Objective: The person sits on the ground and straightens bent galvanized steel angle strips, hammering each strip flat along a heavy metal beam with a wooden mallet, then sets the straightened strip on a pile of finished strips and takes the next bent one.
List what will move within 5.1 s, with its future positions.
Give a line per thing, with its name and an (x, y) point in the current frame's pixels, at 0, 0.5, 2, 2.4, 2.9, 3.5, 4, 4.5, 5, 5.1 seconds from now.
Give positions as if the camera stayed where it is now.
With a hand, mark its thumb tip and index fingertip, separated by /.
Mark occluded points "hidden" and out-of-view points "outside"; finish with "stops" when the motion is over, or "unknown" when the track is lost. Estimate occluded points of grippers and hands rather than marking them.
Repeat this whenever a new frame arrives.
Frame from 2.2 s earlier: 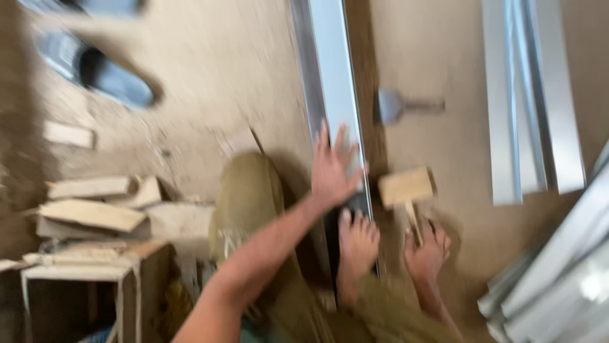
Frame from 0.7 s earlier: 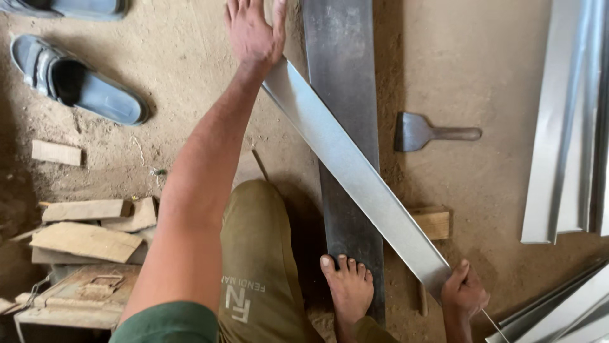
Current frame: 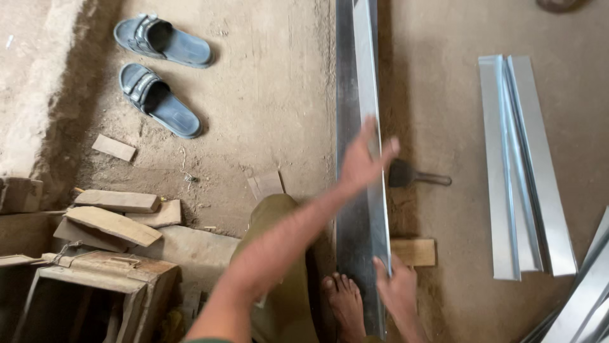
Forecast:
galvanized steel strip: (372, 133) (377, 147) (377, 146) (376, 148) (379, 119) (368, 118) (402, 269) (341, 190) (334, 189) (346, 190)
thin metal wire rod: (383, 152) (387, 155) (385, 154) (385, 156) (388, 137) (369, 139) (381, 133) (346, 191) (333, 184) (343, 182)
left hand: (397, 141)/(368, 111) (382, 222)/(373, 182) (389, 183)/(366, 154) (382, 174)/(363, 141) (371, 201)/(360, 179) (360, 117)/(371, 129) (430, 290)/(431, 278) (298, 60)/(298, 63) (316, 270)/(309, 270) (312, 276)/(308, 274)
right hand: (378, 264)/(381, 263) (378, 281)/(380, 277) (375, 272)/(377, 274) (373, 271)/(376, 274) (381, 220)/(385, 201) (372, 239)/(382, 219) (318, 292)/(317, 278) (324, 278)/(324, 267) (475, 308)/(480, 299) (500, 341)/(511, 334)

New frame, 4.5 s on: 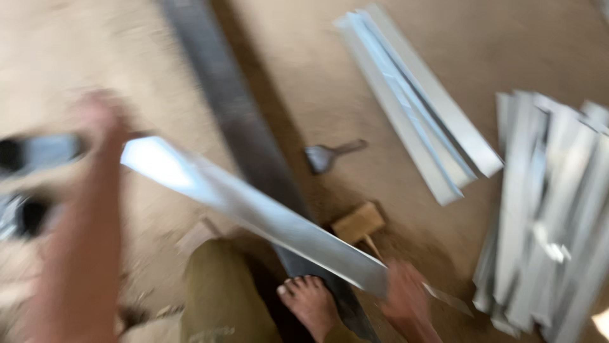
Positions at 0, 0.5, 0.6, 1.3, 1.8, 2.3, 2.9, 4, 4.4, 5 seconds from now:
galvanized steel strip: (257, 212) (267, 205) (279, 199) (244, 226) outside (575, 219) hidden hidden hidden hidden
galvanized steel strip: (419, 110) (419, 110) (419, 110) (419, 110) (419, 110) (419, 110) (310, 117) (248, 138) stops
thin metal wire rod: (271, 205) (267, 198) (275, 192) (231, 213) (207, 192) (178, 168) (275, 202) (295, 192) (295, 201) (294, 205)
left hand: (151, 113)/(154, 115) (296, 282)/(291, 284) (294, 290)/(291, 289) (295, 290)/(285, 290) (293, 277)/(283, 281) (175, 168)/(182, 172) (266, 197)/(280, 201) (299, 195)/(301, 202) (298, 204)/(299, 208) (298, 214)/(300, 222)
right hand: (297, 291)/(292, 280) (437, 241)/(437, 231) (471, 256)/(475, 246) (397, 274)/(414, 266) (563, 317)/outside (433, 184)/(453, 170) (351, 203)/(356, 177) (297, 292)/(290, 280) stops

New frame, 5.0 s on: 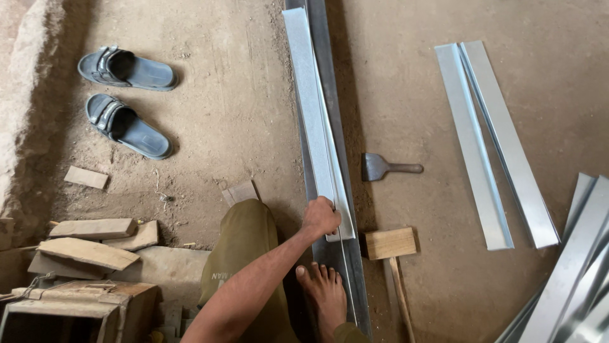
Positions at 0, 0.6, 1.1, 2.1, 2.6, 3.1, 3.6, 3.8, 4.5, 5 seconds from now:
wooden mallet: (392, 256) (392, 256) (392, 256) (392, 256) (397, 257) (356, 44) (340, 13) (354, 12) (353, 26) (348, 8)
galvanized steel strip: (319, 124) (319, 124) (319, 124) (316, 126) (317, 117) stops
thin metal wire rod: (335, 202) (337, 210) (338, 175) (329, 144) (331, 126) (336, 126) stops
left hand: (335, 211)/(334, 220) (337, 221)/(334, 229) (339, 182)/(328, 175) (328, 138)/(322, 119) (328, 105)/(323, 91) (335, 120)/(328, 96) stops
right hand: (306, 281)/(302, 267) (307, 281)/(303, 267) (309, 281)/(303, 267) (323, 284)/(340, 273) (328, 280)/(344, 276) (361, 103)/(366, 94) (348, 69)/(358, 49) (352, 73)/(361, 52) (356, 89)/(366, 69) (350, 64)/(359, 47)

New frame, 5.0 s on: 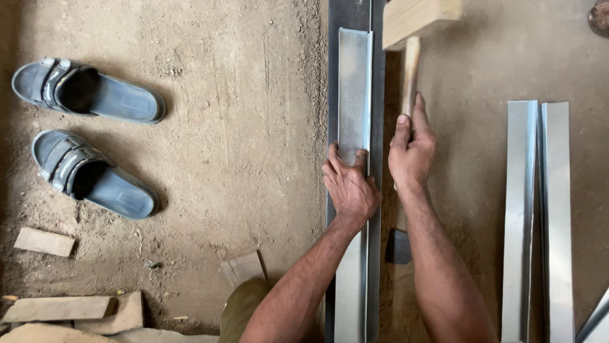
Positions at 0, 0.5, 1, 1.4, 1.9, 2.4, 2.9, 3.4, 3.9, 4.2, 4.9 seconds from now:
wooden mallet: (416, 40) (405, 86) (407, 67) (418, 46) (422, 84) (417, 50) (430, 92) (407, 80) (398, 124) (405, 99) (397, 120)
galvanized steel strip: (353, 191) (354, 189) (353, 187) (354, 189) (354, 185) (353, 187) (356, 185) stops
left hand: (365, 186)/(362, 153) (365, 186)/(362, 154) (365, 184)/(362, 152) (367, 184)/(362, 152) (368, 182)/(364, 151) (367, 184)/(363, 151) (370, 183)/(365, 152) (373, 178)/(365, 148) (368, 224)/(365, 193) stops
right hand: (401, 120)/(417, 97) (399, 168)/(417, 144) (400, 147)/(418, 122) (404, 122)/(423, 97) (401, 163)/(418, 139) (402, 127)/(419, 104) (407, 167)/(425, 144) (412, 159)/(433, 138) (405, 201)/(423, 182) (405, 186)/(424, 166) (399, 204)/(414, 181)

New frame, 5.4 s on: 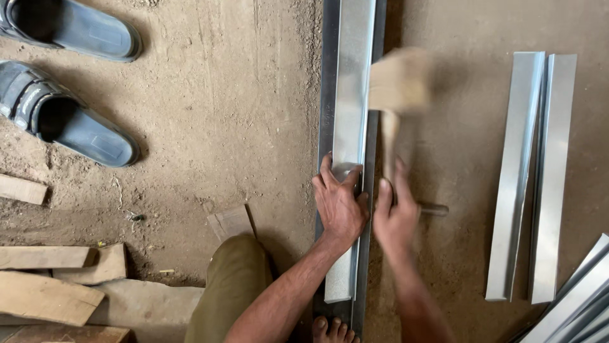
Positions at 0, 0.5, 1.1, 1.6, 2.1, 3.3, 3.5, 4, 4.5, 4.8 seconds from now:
wooden mallet: (394, 105) (387, 145) (433, 175) (456, 175) (435, 168) (403, 234) (403, 193) (397, 248) (399, 225) (403, 270)
galvanized steel strip: (349, 135) (351, 136) (351, 143) (350, 147) (349, 150) (348, 167) (348, 165) (347, 170) (345, 174) (343, 189)
thin metal wire rod: (364, 135) (366, 151) (365, 143) (365, 148) (364, 150) (362, 168) (363, 166) (362, 171) (360, 175) (359, 191)
left hand: (359, 201)/(356, 168) (358, 211)/(357, 179) (358, 233)/(357, 202) (356, 248)/(356, 217) (355, 265)/(356, 234) (354, 279)/(354, 251) (353, 283)/(355, 255) (354, 286)/(355, 262) (351, 289)/(351, 266) (341, 283)/(345, 258)
right hand: (389, 189)/(404, 166) (389, 221)/(404, 199) (398, 241)/(413, 218) (402, 243)/(425, 223) (394, 237)/(414, 216) (383, 296)/(402, 274) (386, 272)/(405, 252) (381, 316)/(398, 295) (384, 301)/(401, 279) (378, 327)/(398, 307)

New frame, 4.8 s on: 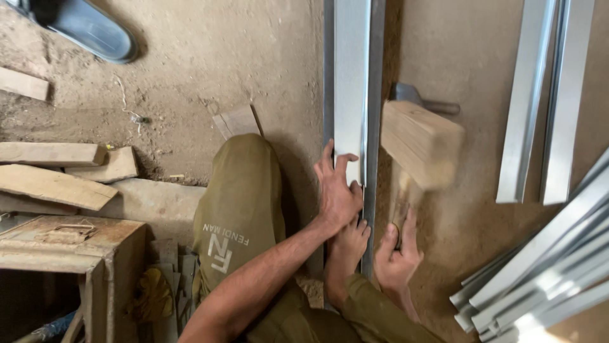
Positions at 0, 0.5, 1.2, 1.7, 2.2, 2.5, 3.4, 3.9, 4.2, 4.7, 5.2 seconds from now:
wooden mallet: (414, 164) (411, 168) (394, 146) (390, 189) (384, 180) (384, 192) (398, 210) (380, 265) (397, 247) (408, 267) (399, 181)
galvanized steel strip: (350, 86) (351, 87) (348, 89) (346, 94) (346, 98) (346, 101) (344, 99) (350, 81) (351, 85) (349, 64) (341, 73)
thin metal wire rod: (366, 86) (367, 88) (364, 90) (363, 96) (362, 100) (362, 104) (360, 103) (367, 87) (368, 91) (366, 70) (358, 75)
left hand: (351, 187)/(354, 159) (337, 184)/(341, 158) (336, 182)/(339, 158) (330, 183)/(336, 154) (327, 181)/(333, 151) (325, 179)/(332, 148) (320, 162)/(326, 139) (373, 107)/(365, 64) (370, 112)/(366, 72) (370, 100)/(363, 50) outside
right hand: (390, 221)/(409, 201) (389, 222)/(409, 203) (382, 219)/(397, 201) (383, 251)/(398, 234) (383, 244)/(396, 227) (381, 256)/(394, 241) (382, 253)/(389, 239) (340, 229)/(342, 211) (358, 245)/(366, 230) (344, 232)/(348, 219) (380, 179)/(374, 182)

